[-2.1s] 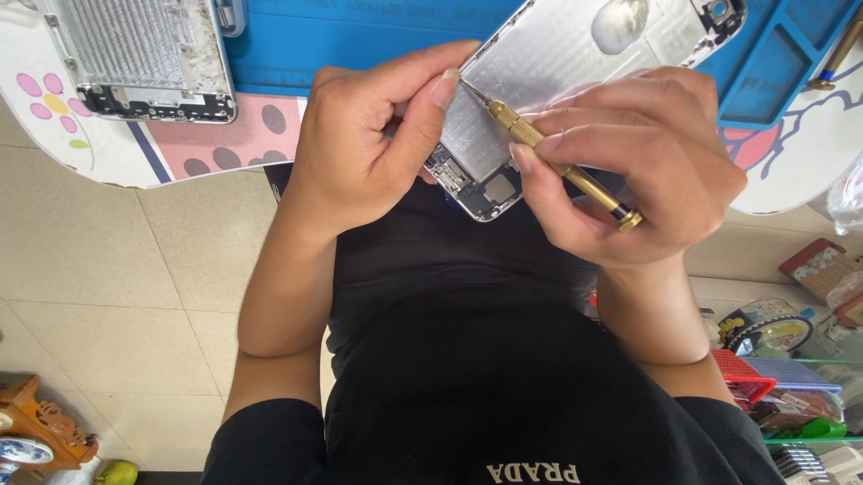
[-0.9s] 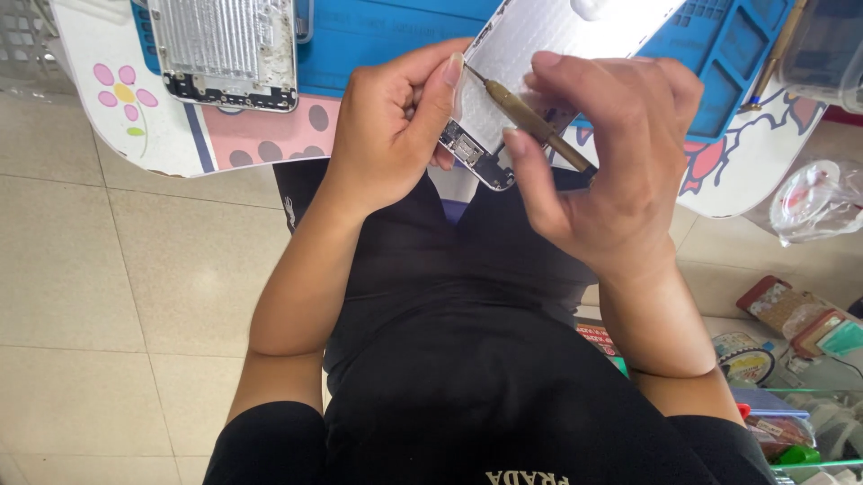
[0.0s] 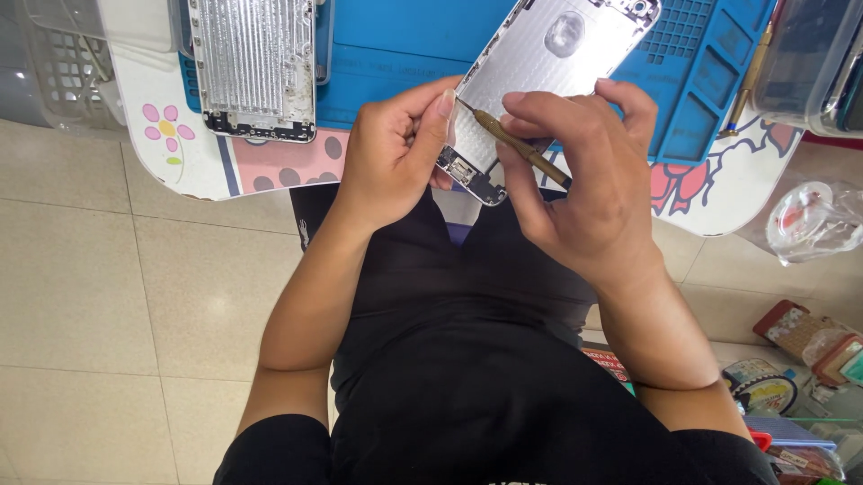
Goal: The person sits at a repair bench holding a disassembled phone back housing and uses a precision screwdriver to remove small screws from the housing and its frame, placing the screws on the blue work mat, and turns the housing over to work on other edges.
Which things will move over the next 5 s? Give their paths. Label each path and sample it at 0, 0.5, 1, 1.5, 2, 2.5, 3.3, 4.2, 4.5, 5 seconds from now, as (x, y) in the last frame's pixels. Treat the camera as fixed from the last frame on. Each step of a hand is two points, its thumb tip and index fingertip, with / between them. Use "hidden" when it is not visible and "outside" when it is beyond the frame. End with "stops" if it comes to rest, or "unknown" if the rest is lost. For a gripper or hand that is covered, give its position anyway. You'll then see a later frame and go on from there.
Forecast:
silver phone back housing with black speaker module: (546, 74) (540, 66) (543, 21) outside (503, 43) (498, 80) (538, 65) (540, 128) stops
gold precision screwdriver: (515, 144) (538, 124) (754, 15) outside outside outside (652, 290) (702, 366) (740, 357) (675, 311)
left hand: (448, 104)/(468, 80) (434, 94)/(467, 73) (429, 81)/(455, 54) (442, 78)/(458, 42) (432, 120)/(435, 87) (462, 175)/(436, 107) (491, 168)/(467, 163) (642, 472)/(670, 412) (677, 406)/(697, 368) (612, 340)/(604, 316)
right hand: (506, 148)/(521, 105) (544, 152)/(553, 143) (764, 9)/(749, 2) outside outside (748, 10)/outside (665, 311)/(646, 289) (774, 382)/(710, 362) (818, 390)/(748, 354) (753, 329)/(683, 309)

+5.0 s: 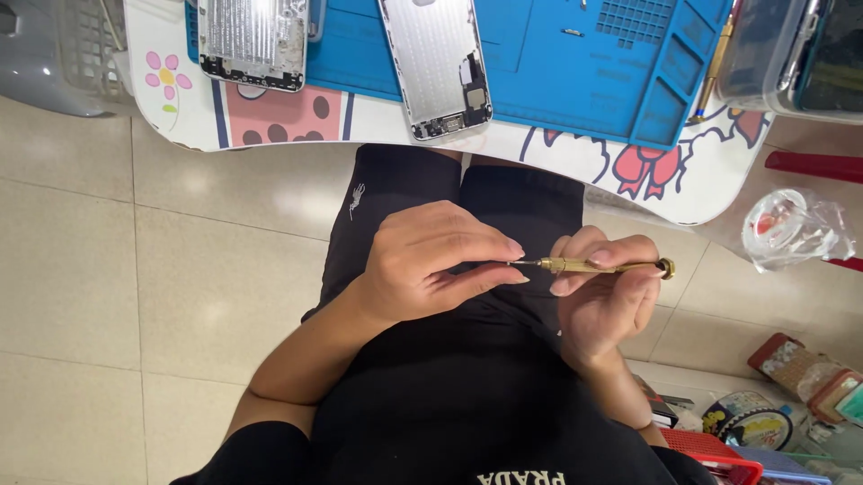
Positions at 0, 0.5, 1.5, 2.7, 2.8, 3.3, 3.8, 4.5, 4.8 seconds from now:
gold precision screwdriver: (593, 267) (593, 265) (594, 357) (596, 346) (595, 344) (594, 346) (591, 348) (586, 344) (589, 299)
left hand: (523, 278)/(511, 250) (504, 272)/(492, 257) (514, 377)/(509, 356) (519, 371)/(514, 337) (517, 361)/(507, 335) (514, 363)/(508, 344) (510, 363)/(505, 345) (506, 363)/(503, 316) (430, 223)/(422, 178)
right hand: (659, 279)/(601, 265) (663, 278)/(600, 267) (667, 384)/(603, 361) (669, 366)/(607, 346) (667, 365)/(605, 345) (665, 366)/(604, 348) (659, 369)/(600, 351) (655, 366)/(597, 347) (626, 319)/(599, 294)

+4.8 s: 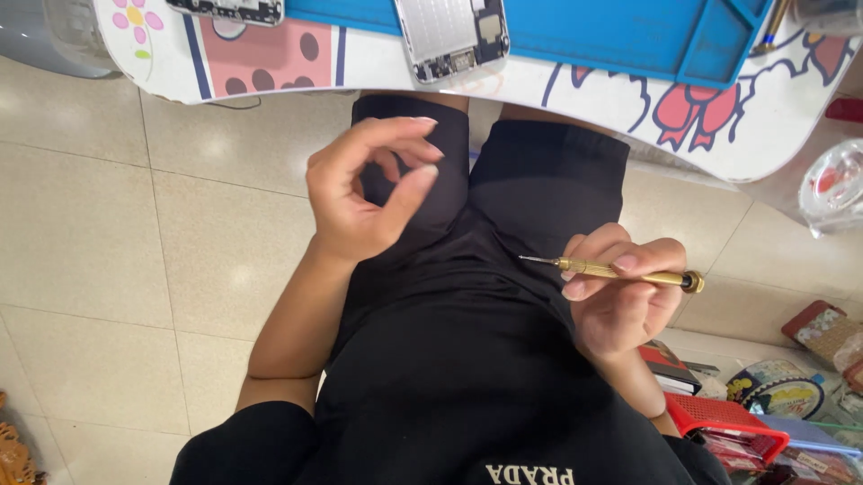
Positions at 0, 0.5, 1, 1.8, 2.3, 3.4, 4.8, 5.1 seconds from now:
silver phone back housing with black speaker module: (450, 27) (450, 27) (469, 34) (468, 40) (467, 37) (466, 19) (460, 10) outside
gold precision screwdriver: (612, 271) (592, 101) (528, 41) (521, 55) (516, 54) (506, 63) (494, 63) (488, 58)
left hand: (436, 183)/(427, 130) (474, 111)/outside (467, 115)/(425, 28) (467, 120)/(429, 43) (463, 119)/(429, 43) (460, 101)/(422, 22) (452, 99)/(415, 20) (449, 99)/(413, 10)
right hand: (655, 293)/(624, 265) (595, 99)/(613, 84) (508, 44)/(519, 19) (504, 62)/(509, 32) (496, 62)/(505, 31) (485, 77)/(508, 36) (482, 72)/(492, 46) (479, 69)/(485, 46)

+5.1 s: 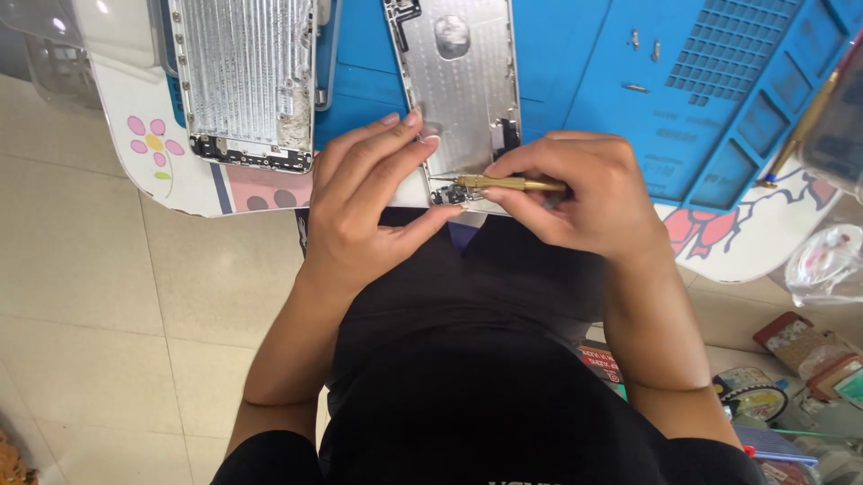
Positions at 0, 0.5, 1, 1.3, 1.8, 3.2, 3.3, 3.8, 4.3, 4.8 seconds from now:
silver phone back housing with black speaker module: (460, 88) (456, 56) (457, 30) (451, 9) (458, 16) outside stops
gold precision screwdriver: (499, 182) (506, 193) (559, 190) (573, 177) (578, 179) (646, 150) (689, 156) (730, 35) (718, 60) (705, 82)
worn ribbed silver phone back housing: (248, 70) (248, 70) (248, 70) (248, 70) (248, 70) (488, 142) (507, 159) (481, 129) (485, 144) (492, 136)
left hand: (460, 208)/(430, 141) (465, 211)/(438, 156) (457, 217)/(436, 183) (433, 210)/(445, 183) (462, 227)/(478, 196) (469, 262)/(372, 124) (478, 268)/(406, 123) (457, 232)/(392, 67) (457, 226)/(398, 51) (454, 230)/(396, 45)
right hand: (489, 189)/(497, 171) (494, 200)/(504, 182) (550, 189)/(561, 173) (580, 189)/(563, 173) (579, 187)/(564, 171) (619, 150)/(626, 135) (669, 170)/(674, 139) (726, 44)/(732, 17) (724, 76)/(712, 23) (718, 99)/(700, 26)

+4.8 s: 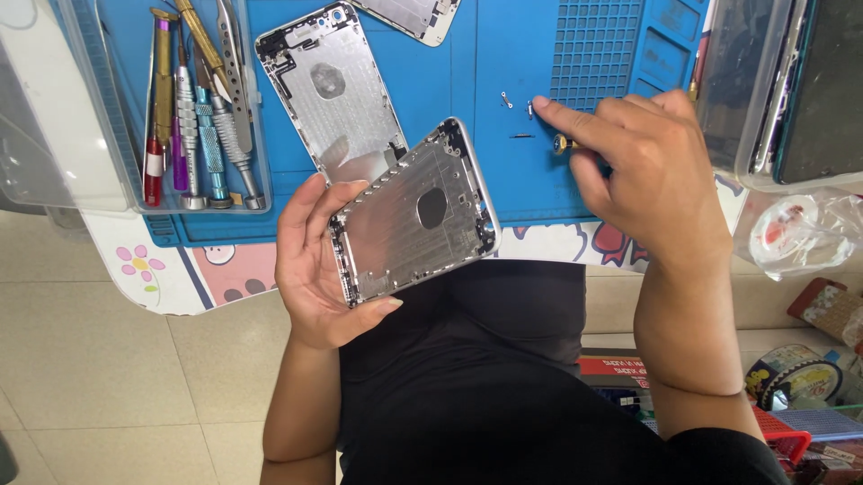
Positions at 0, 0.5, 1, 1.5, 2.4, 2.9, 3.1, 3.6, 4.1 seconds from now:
gold precision screwdriver: (564, 143) (557, 150) (572, 134) (561, 107) (576, 118) (593, 150) (590, 132) (561, 119) (589, 127)
worn ribbed silver phone back housing: (415, 216) (416, 225) (415, 221) (414, 219) (414, 254) (425, 252) (423, 244) (429, 234) (430, 238)
small silver metal bracket: (530, 109) (530, 109) (530, 109) (530, 109) (530, 109) (530, 109) (530, 109) (539, 126) hidden
left hand: (391, 301)/(315, 178) (392, 311)/(316, 187) (392, 306)/(314, 185) (394, 303)/(317, 186) (396, 323)/(314, 215) (402, 321)/(324, 212) (400, 319)/(322, 203) (405, 307)/(330, 188) (403, 315)/(326, 189)
right hand: (581, 151)/(542, 108) (572, 159)/(537, 119) (557, 140)/(555, 124) (540, 133)/(566, 120) (563, 143)/(578, 135) (562, 163)/(575, 154) (559, 145)/(565, 138) (549, 138)/(558, 131) (560, 155)/(573, 143)

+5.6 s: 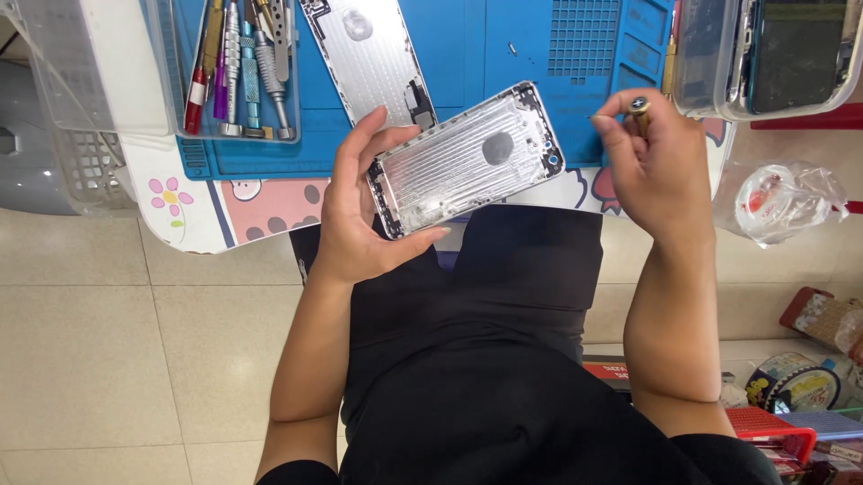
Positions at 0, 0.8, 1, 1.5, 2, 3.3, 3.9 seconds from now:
gold precision screwdriver: (641, 110) (572, 132) (575, 126) (645, 130) (510, 155) (499, 146) (489, 158)
worn ribbed silver phone back housing: (465, 160) (463, 160) (464, 159) (468, 163) (468, 177) (474, 177) (475, 182)
left hand: (439, 230)/(376, 114) (436, 230)/(377, 117) (438, 230)/(380, 119) (445, 231)/(395, 127) (463, 230)/(437, 134) (470, 232)/(461, 135) (468, 163)/(460, 139)
right hand: (591, 124)/(597, 125) (574, 139)/(568, 124) (568, 144)/(568, 127) (580, 142)/(593, 134) (476, 151)/(485, 143) (485, 147)/(488, 142) (491, 157)/(484, 147)

